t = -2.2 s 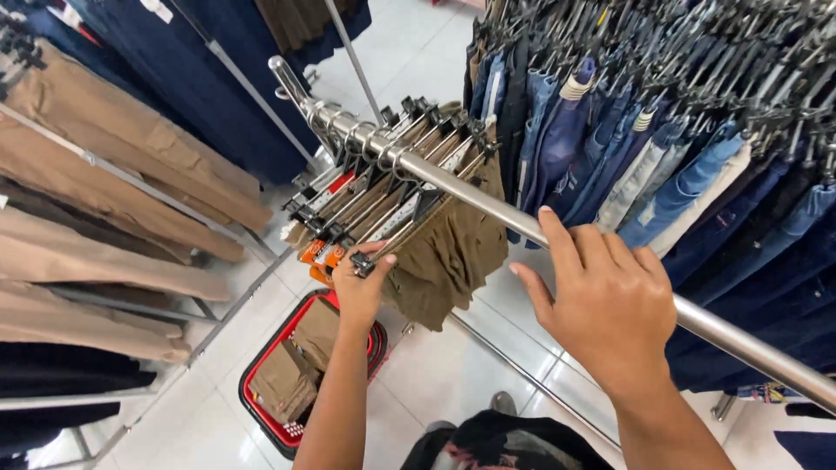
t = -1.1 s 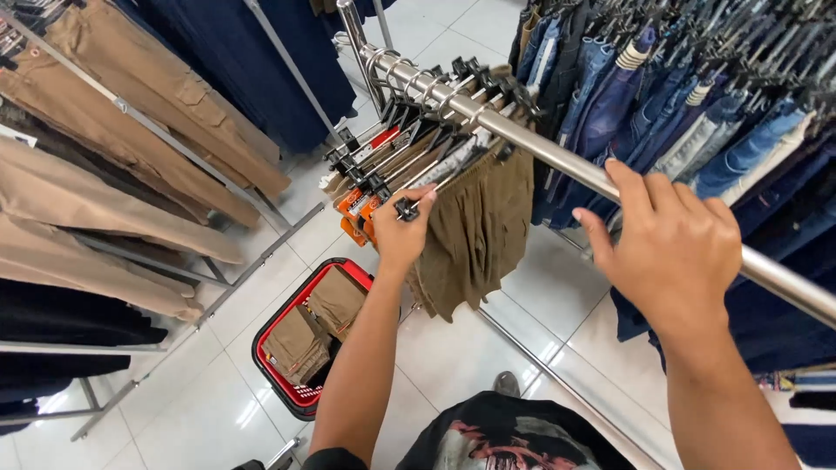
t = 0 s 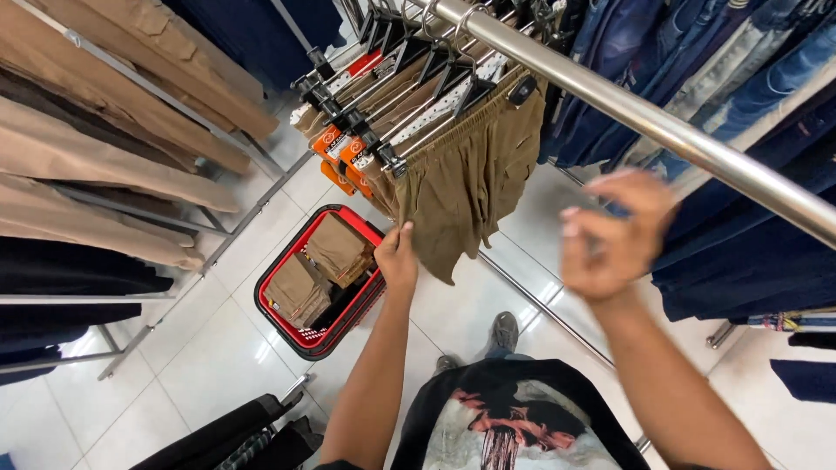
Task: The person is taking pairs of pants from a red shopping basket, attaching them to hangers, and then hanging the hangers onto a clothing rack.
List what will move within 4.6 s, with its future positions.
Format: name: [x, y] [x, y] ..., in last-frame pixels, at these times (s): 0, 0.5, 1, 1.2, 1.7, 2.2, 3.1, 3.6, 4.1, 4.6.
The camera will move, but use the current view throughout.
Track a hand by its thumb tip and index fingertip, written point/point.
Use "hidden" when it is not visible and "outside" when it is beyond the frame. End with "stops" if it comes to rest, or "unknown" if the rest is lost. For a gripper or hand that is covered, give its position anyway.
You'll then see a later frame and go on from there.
olive cargo pants on clip hanger: [464, 183] [458, 197] [458, 198] [464, 203] [469, 229] [456, 250] [456, 278] [478, 284] [493, 338] [498, 363]
left hand: [409, 227]/[411, 243] [394, 258]/[406, 272] [393, 257]/[405, 266] [393, 248]/[407, 262] [415, 292]/[420, 299] [384, 289]/[395, 309] [378, 337]/[390, 302] [395, 341]/[403, 359] [412, 360]/[427, 363] [416, 421]/[427, 437]
right hand: [558, 211]/[554, 206] [457, 199]/[460, 211] [508, 217]/[502, 220] [506, 248]/[498, 252] [499, 272]/[492, 267] [497, 293]/[480, 306] [496, 386]/[480, 365] [533, 359]/[521, 365] [577, 462]/[526, 417] [563, 442]/[555, 459]

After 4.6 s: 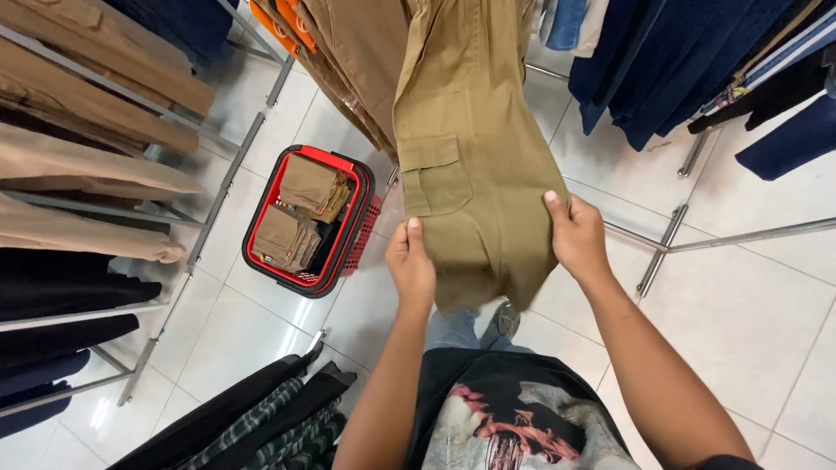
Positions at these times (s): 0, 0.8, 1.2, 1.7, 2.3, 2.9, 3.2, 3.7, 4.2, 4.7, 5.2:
olive cargo pants on clip hanger: [470, 144] [466, 131] [474, 136] [463, 128] [471, 135] [470, 135] [465, 132] [472, 137] [463, 137] [459, 138] [446, 127]
left hand: [412, 228]/[427, 239] [403, 211]/[411, 202] [423, 233]/[435, 240] [405, 223]/[418, 238] [435, 238]/[436, 229] [433, 235]/[437, 233] [427, 229]/[430, 225] [441, 237]/[443, 241] [420, 236]/[431, 251] [410, 237]/[420, 250] [405, 245]/[412, 258]
right hand: [550, 197]/[548, 219] [544, 208]/[523, 209] [557, 211]/[549, 233] [558, 196]/[555, 234] [539, 227]/[529, 226] [553, 202]/[542, 233] [559, 203]/[548, 230] [523, 245]/[518, 243] [552, 224]/[539, 235] [549, 219]/[533, 238] [509, 240]/[498, 250]

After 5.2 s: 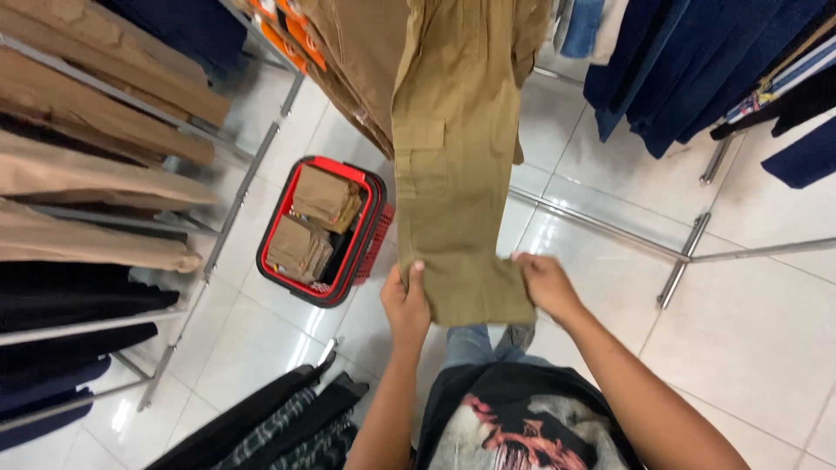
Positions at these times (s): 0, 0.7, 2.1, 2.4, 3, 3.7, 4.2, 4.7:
olive cargo pants on clip hanger: [457, 144] [415, 129] [549, 106] [576, 100] [562, 183] [498, 244] [418, 222] [413, 138]
left hand: [416, 265]/[423, 277] [300, 310]/[298, 316] [517, 149]/[529, 154] [508, 149]/[525, 146] [493, 162]/[495, 161] [455, 316]/[443, 320] [412, 289]/[401, 283] [341, 129]/[338, 121]
right hand: [522, 258]/[511, 268] [513, 141]/[534, 133] [600, 176]/[586, 192] [637, 171]/[624, 175] [626, 160]/[624, 162] [629, 197]/[562, 188] [462, 153]/[456, 155] [469, 132]/[460, 97]

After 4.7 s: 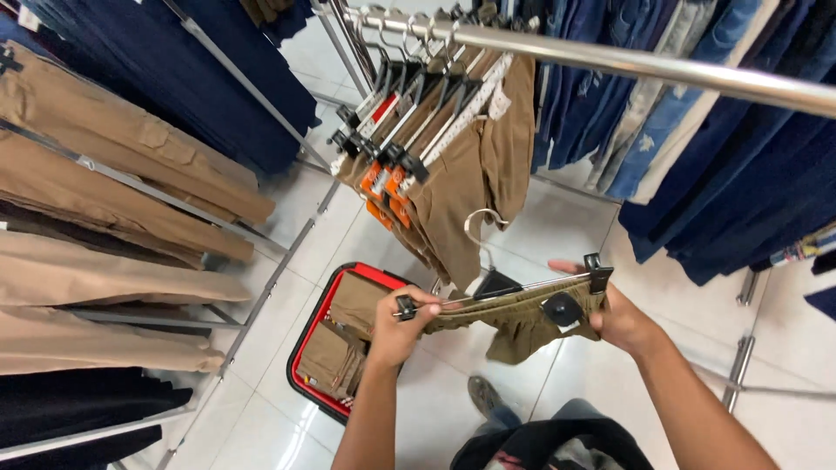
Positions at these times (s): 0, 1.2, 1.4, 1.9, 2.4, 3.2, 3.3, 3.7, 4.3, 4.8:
olive cargo pants on clip hanger: [516, 320] [555, 207] [558, 201] [545, 197] [554, 196] [557, 191] [563, 191] [562, 199] [562, 210] [565, 209]
left hand: [447, 310]/[443, 300] [485, 180]/[483, 181] [498, 152]/[497, 158] [451, 143]/[444, 145] [552, 221]/[557, 234] [521, 223]/[522, 227] [511, 223]/[512, 232] [513, 220]/[496, 233] [523, 260]/[524, 254] [512, 239]/[518, 253]
right hand: [577, 323]/[550, 270] [590, 287]/[575, 285] [592, 275]/[582, 276] [605, 258]/[590, 251] [613, 225]/[598, 232] [647, 196]/[648, 224] [659, 191]/[657, 217] [647, 213]/[643, 226] [626, 266]/[620, 261] [625, 250]/[622, 270]

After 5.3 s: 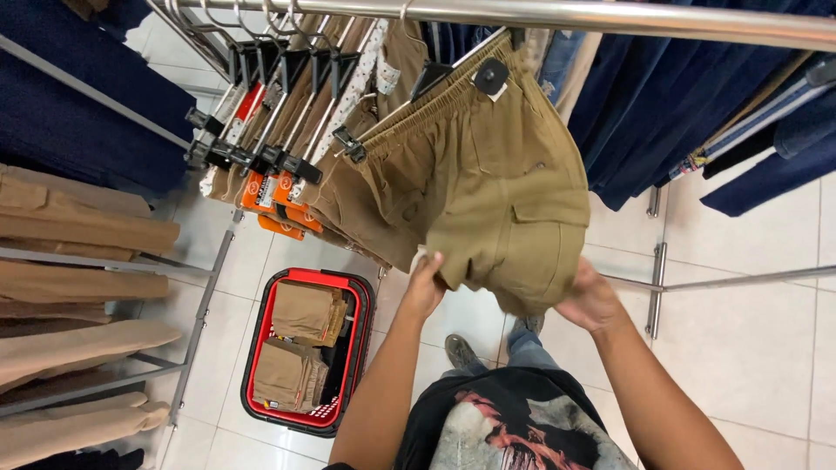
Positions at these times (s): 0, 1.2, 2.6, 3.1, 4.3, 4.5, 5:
olive cargo pants on clip hanger: [490, 183] [491, 189] [496, 200] [509, 230] [524, 254] stops
left hand: [442, 244]/[451, 235] [452, 250]/[466, 258] [483, 300]/[486, 290] [497, 365]/[502, 361] [542, 407]/[536, 405] [533, 410]/[530, 406] [521, 413]/[532, 425]
right hand: [549, 283]/[536, 257] [584, 244]/[576, 259] [598, 299]/[575, 295] [601, 337]/[595, 335] [625, 380]/[622, 383] [639, 373]/[642, 389] [640, 374]/[638, 387]

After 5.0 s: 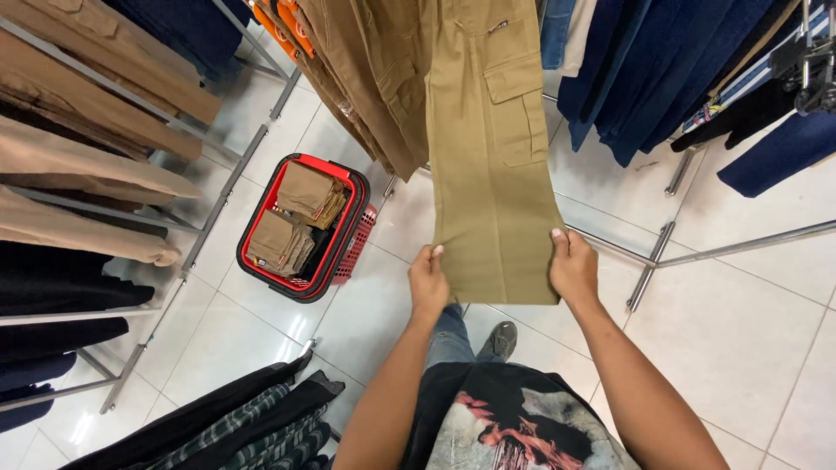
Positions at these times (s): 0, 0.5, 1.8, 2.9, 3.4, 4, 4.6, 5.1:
olive cargo pants on clip hanger: [486, 131] [483, 129] [428, 22] [417, 3] [419, 9] [398, 33] [415, 12] [415, 12]
left hand: [441, 250]/[448, 263] [465, 265]/[462, 269] [462, 350]/[469, 354] outside outside [351, 47]/[342, 63] [464, 261]/[470, 267] [461, 367]/[461, 338]
right hand: [554, 235]/[551, 251] [518, 258]/[528, 250] [483, 348]/[484, 345] [374, 50]/[361, 24] outside outside unknown

